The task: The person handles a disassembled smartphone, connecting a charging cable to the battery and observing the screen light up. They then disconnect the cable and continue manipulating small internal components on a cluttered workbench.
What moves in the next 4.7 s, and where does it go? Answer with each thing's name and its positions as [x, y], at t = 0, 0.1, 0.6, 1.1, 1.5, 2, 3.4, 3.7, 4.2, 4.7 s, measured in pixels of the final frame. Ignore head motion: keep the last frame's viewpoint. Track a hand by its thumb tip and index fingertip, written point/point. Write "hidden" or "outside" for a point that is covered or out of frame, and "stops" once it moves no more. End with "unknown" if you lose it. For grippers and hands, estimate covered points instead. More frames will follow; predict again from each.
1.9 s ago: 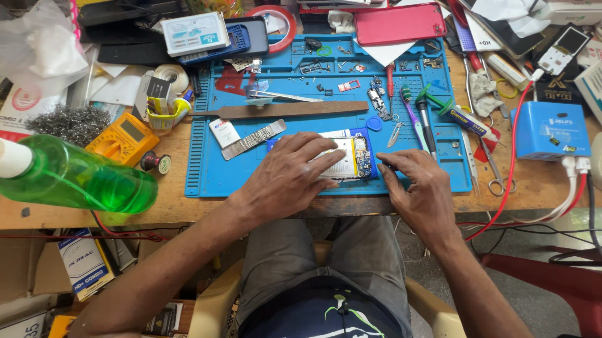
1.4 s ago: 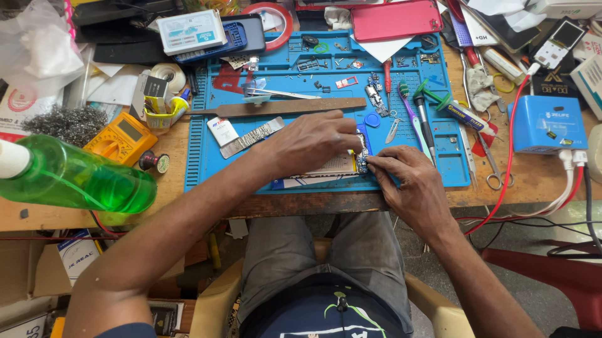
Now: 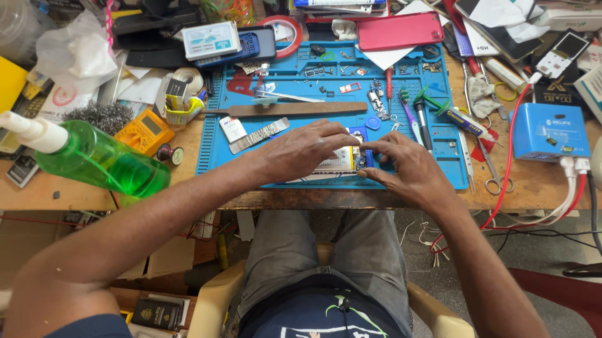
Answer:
small dark circuit board: [361, 158] [362, 157] [374, 145] [296, 19] [304, 39] [324, 65] [338, 73] [331, 74] [336, 72] [333, 64]
left hand: [336, 161]/[360, 143] [333, 158]/[355, 137] [337, 136]/[343, 122] [292, 9]/[298, 10] [300, 35]/[302, 31] [317, 58]/[320, 58] [331, 63]/[333, 70] [327, 58]/[334, 68] [330, 63]/[331, 71] [320, 53]/[328, 50]
right hand: [361, 175]/[362, 146] [360, 174]/[362, 149] [377, 140]/[379, 132] [336, 83]/[335, 77] [329, 88]/[332, 87] [349, 58]/[349, 47] [342, 68]/[344, 54] [343, 61]/[341, 52] [339, 70]/[339, 69] [344, 62]/[344, 62]

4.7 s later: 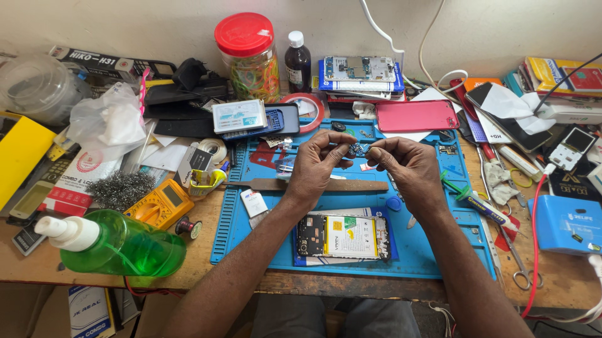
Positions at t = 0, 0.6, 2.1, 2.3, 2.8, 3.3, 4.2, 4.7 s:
left hand: [348, 144]/[356, 141] [358, 153]/[359, 154] [352, 150]/[349, 141] [351, 151]/[350, 143] [356, 157]/[357, 155] [356, 156]/[357, 156] [357, 155]/[358, 156] [348, 148]/[349, 140]

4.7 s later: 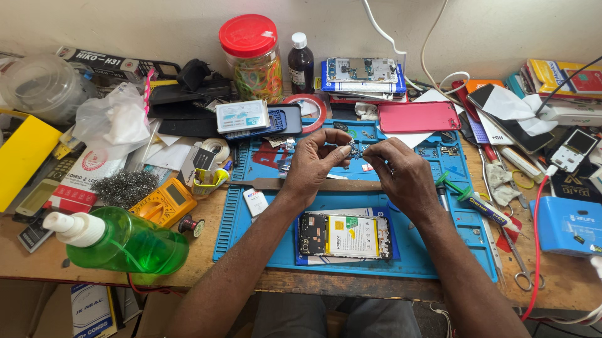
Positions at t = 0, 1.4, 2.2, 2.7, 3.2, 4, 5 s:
right hand: [366, 159]/[367, 154] [378, 150]/[374, 148] [377, 150]/[370, 151] [373, 157]/[367, 156] [377, 151]/[368, 154] [371, 158]/[368, 157] [370, 161]/[370, 146]

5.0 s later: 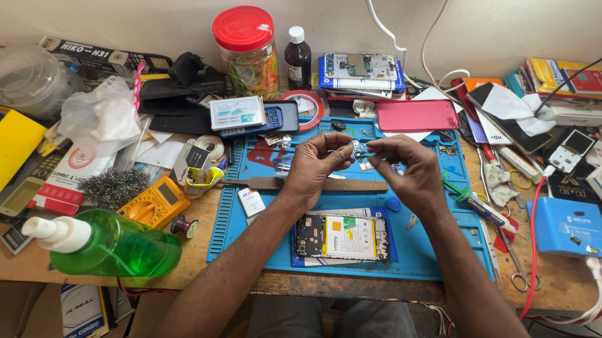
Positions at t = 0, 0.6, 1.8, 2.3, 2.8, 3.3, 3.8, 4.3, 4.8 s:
right hand: [370, 161]/[370, 146] [369, 158]/[364, 151] [369, 153]/[367, 147] [373, 152]/[369, 146] [378, 148]/[371, 142] [376, 148]/[371, 144] [373, 149]/[371, 143] [370, 150]/[368, 143] [387, 141]/[373, 142]

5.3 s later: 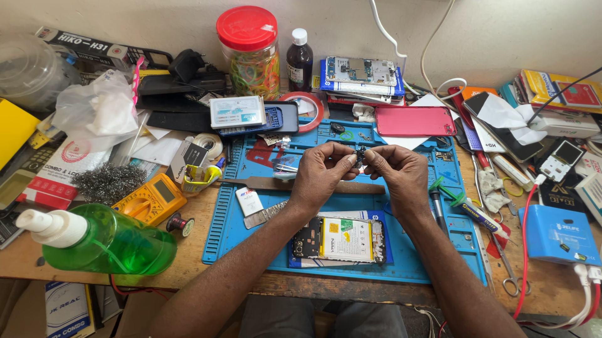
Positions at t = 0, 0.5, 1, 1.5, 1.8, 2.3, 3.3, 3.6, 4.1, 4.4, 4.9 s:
small dark circuit board: [360, 158] [359, 161] [360, 159] [357, 157] [357, 156] [367, 149] [341, 138] [347, 146] [353, 156] [353, 159] [354, 165]
left hand: [353, 157]/[355, 155] [356, 162]/[359, 159] [354, 158]/[356, 153] [350, 155]/[354, 154] [349, 154]/[352, 152] [350, 145]/[353, 156] [337, 140]/[340, 144] [342, 146]/[344, 150] [346, 158]/[348, 160] stops
right hand: [368, 157]/[366, 155] [363, 160]/[365, 154] [365, 156]/[361, 157] [364, 159]/[364, 149] [368, 155]/[367, 144] [371, 154]/[374, 145] [351, 163]/[349, 159] [372, 154]/[374, 143] [593, 325]/outside [413, 125]/[417, 114] [390, 148]/[396, 132]

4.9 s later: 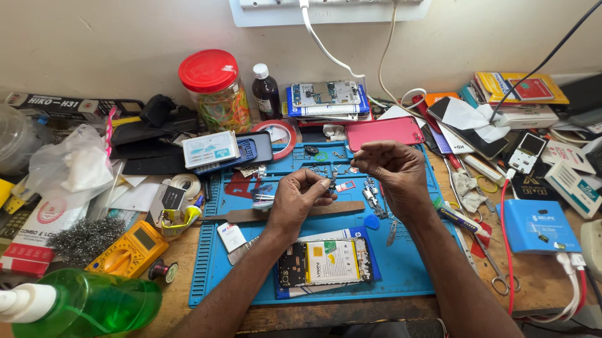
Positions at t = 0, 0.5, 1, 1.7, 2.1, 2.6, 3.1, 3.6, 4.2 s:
right hand: [362, 165]/[365, 149] [364, 163]/[363, 151] [366, 158]/[361, 147] [363, 158]/[356, 151] [363, 157]/[357, 151] [360, 161]/[354, 158] [356, 166]/[352, 159] [350, 169]/[349, 155] [347, 170]/[344, 162]

